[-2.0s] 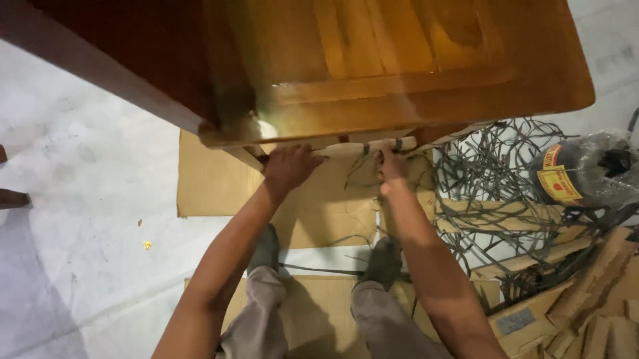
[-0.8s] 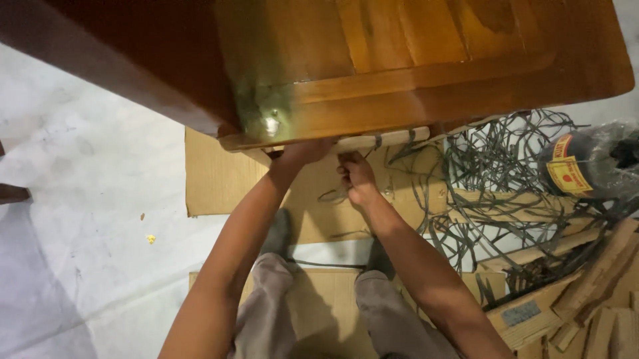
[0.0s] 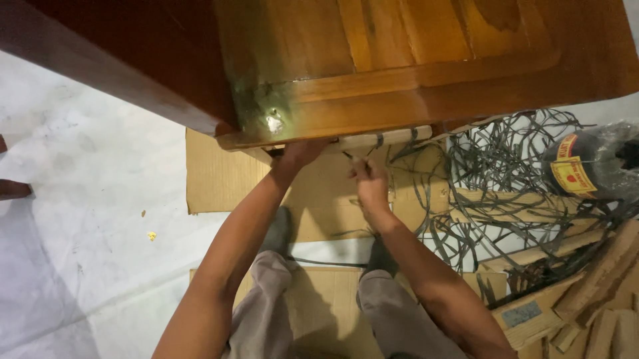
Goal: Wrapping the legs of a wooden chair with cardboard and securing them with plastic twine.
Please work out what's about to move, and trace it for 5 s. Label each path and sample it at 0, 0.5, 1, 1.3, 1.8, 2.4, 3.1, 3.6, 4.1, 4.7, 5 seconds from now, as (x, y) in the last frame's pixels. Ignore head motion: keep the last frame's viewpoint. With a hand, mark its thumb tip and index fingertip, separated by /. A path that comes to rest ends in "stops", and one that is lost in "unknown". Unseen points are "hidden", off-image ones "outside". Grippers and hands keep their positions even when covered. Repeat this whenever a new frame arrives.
short black plastic twine piece: (348, 156) (343, 142) (340, 146) (341, 147) (341, 148) (339, 151) (343, 153) (342, 154) (341, 149) (338, 143) (338, 143)
left hand: (334, 132)/(330, 125) (338, 141)/(341, 136) (333, 151)/(333, 147) (335, 149)/(335, 142) (336, 151)/(334, 141) (337, 149)/(336, 138) (334, 142)/(334, 128) (339, 146)/(337, 141) (340, 148)/(338, 140) (338, 152)/(336, 140) (341, 153)/(335, 143)
right hand: (356, 159)/(351, 164) (353, 119)/(351, 122) (343, 139)/(340, 137) (353, 151)/(350, 160) (344, 159)/(344, 147) (337, 155)/(335, 156) (345, 163)/(347, 165) (348, 165)/(351, 166) (340, 163)/(345, 157) (341, 142)/(346, 138) (339, 140)/(346, 136)

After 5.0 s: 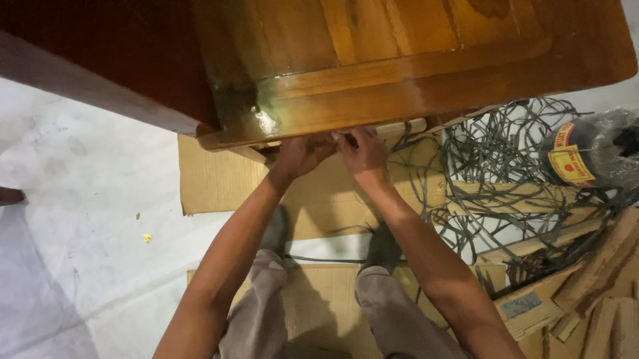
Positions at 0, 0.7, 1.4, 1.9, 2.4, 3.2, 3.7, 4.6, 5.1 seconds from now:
left hand: (337, 148)/(331, 138) (332, 139)/(329, 130) (334, 141)/(333, 134) (330, 143)/(328, 133) (331, 142)/(331, 132) (326, 136)/(324, 126) (321, 129)/(317, 121) (331, 142)/(330, 140) (325, 136)/(326, 125)
right hand: (335, 135)/(342, 130) (343, 145)/(341, 146) (339, 145)/(343, 140) (340, 144)/(342, 139) (337, 152)/(335, 151) (344, 151)/(343, 148) (343, 154)/(345, 153) (347, 141)/(343, 141) (336, 145)/(338, 140)

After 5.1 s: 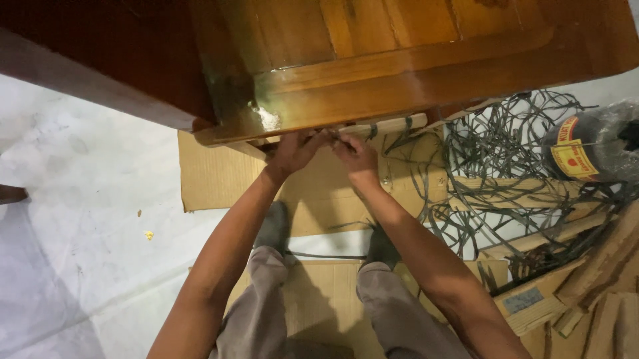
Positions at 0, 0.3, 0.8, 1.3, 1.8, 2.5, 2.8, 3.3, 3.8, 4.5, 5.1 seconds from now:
right hand: (337, 144)/(339, 139) (339, 144)/(338, 139) (344, 136)/(345, 134) (343, 133)/(342, 133) (339, 136)/(341, 136) (338, 139)/(339, 135) (336, 143)/(337, 139) (335, 143)/(334, 140) (334, 145)/(336, 140) (338, 155)/(342, 155) (340, 162)/(341, 161)

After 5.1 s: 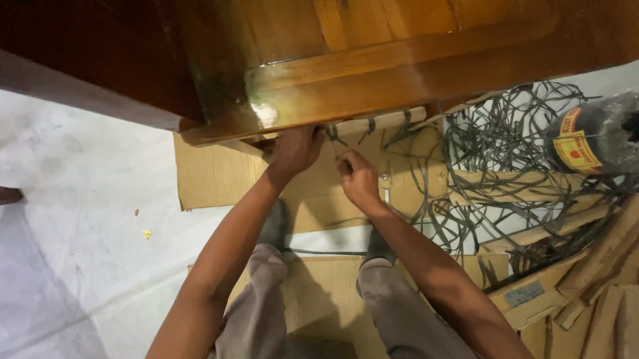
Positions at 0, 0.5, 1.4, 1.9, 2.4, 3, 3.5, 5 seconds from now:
short black plastic twine piece: hidden hidden (413, 211) (427, 207) (375, 188) (342, 182) (328, 171) (320, 182)
left hand: (323, 134)/(322, 122) (338, 137)/(328, 121) (373, 216)/(383, 200) (370, 212)/(378, 200) (367, 189)/(369, 183) (329, 170)/(338, 174) (315, 165)/(317, 162) (317, 116)/(312, 104)
right hand: (339, 160)/(341, 159) (362, 175)/(363, 172) (423, 191)/(424, 178) (439, 180)/(445, 172) (373, 197)/(368, 193) (358, 197)/(358, 185) (341, 177)/(340, 182) (319, 146)/(315, 144)

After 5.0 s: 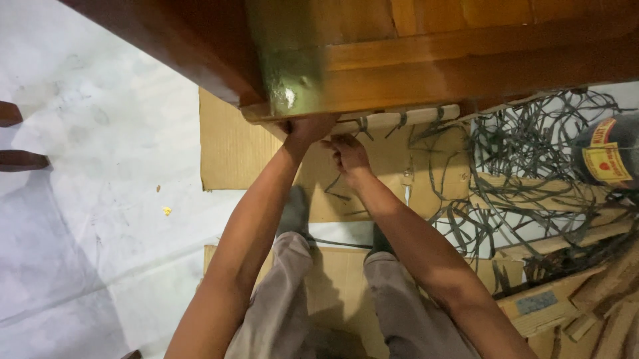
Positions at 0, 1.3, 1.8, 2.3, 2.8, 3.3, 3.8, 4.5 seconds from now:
short black plastic twine piece: (332, 177) (325, 146) (330, 124) (334, 122) (332, 129) (333, 131) (333, 132) (331, 138)
left hand: (335, 110)/(331, 96) (318, 124)/(318, 116) (324, 131)/(328, 124) (325, 127)/(329, 117) (329, 127)/(326, 119) (328, 124)/(325, 115) stops
right hand: (335, 140)/(331, 138) (329, 151)/(328, 151) (336, 104)/(333, 110) (367, 109)/(351, 122) (336, 140)/(339, 130) (332, 139)/(331, 136) (332, 140)/(330, 142) (335, 151)/(333, 152)

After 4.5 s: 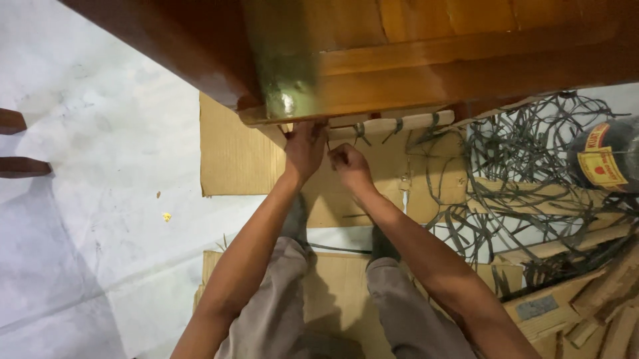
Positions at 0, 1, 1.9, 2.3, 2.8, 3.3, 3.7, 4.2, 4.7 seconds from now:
left hand: (324, 129)/(322, 117) (326, 140)/(329, 134) (322, 139)/(326, 134) (322, 137)/(324, 132) (319, 141)/(326, 133) (325, 150)/(323, 141) (326, 143)/(326, 136) (321, 140)/(322, 137) (317, 133)/(318, 128)
right hand: (333, 155)/(330, 156) (333, 150)/(335, 144) (336, 136)/(339, 136) (331, 144)/(333, 140) (337, 141)/(333, 147) (338, 139)/(333, 143) (339, 139)/(333, 144) (333, 146)/(331, 147) (333, 151)/(334, 152)

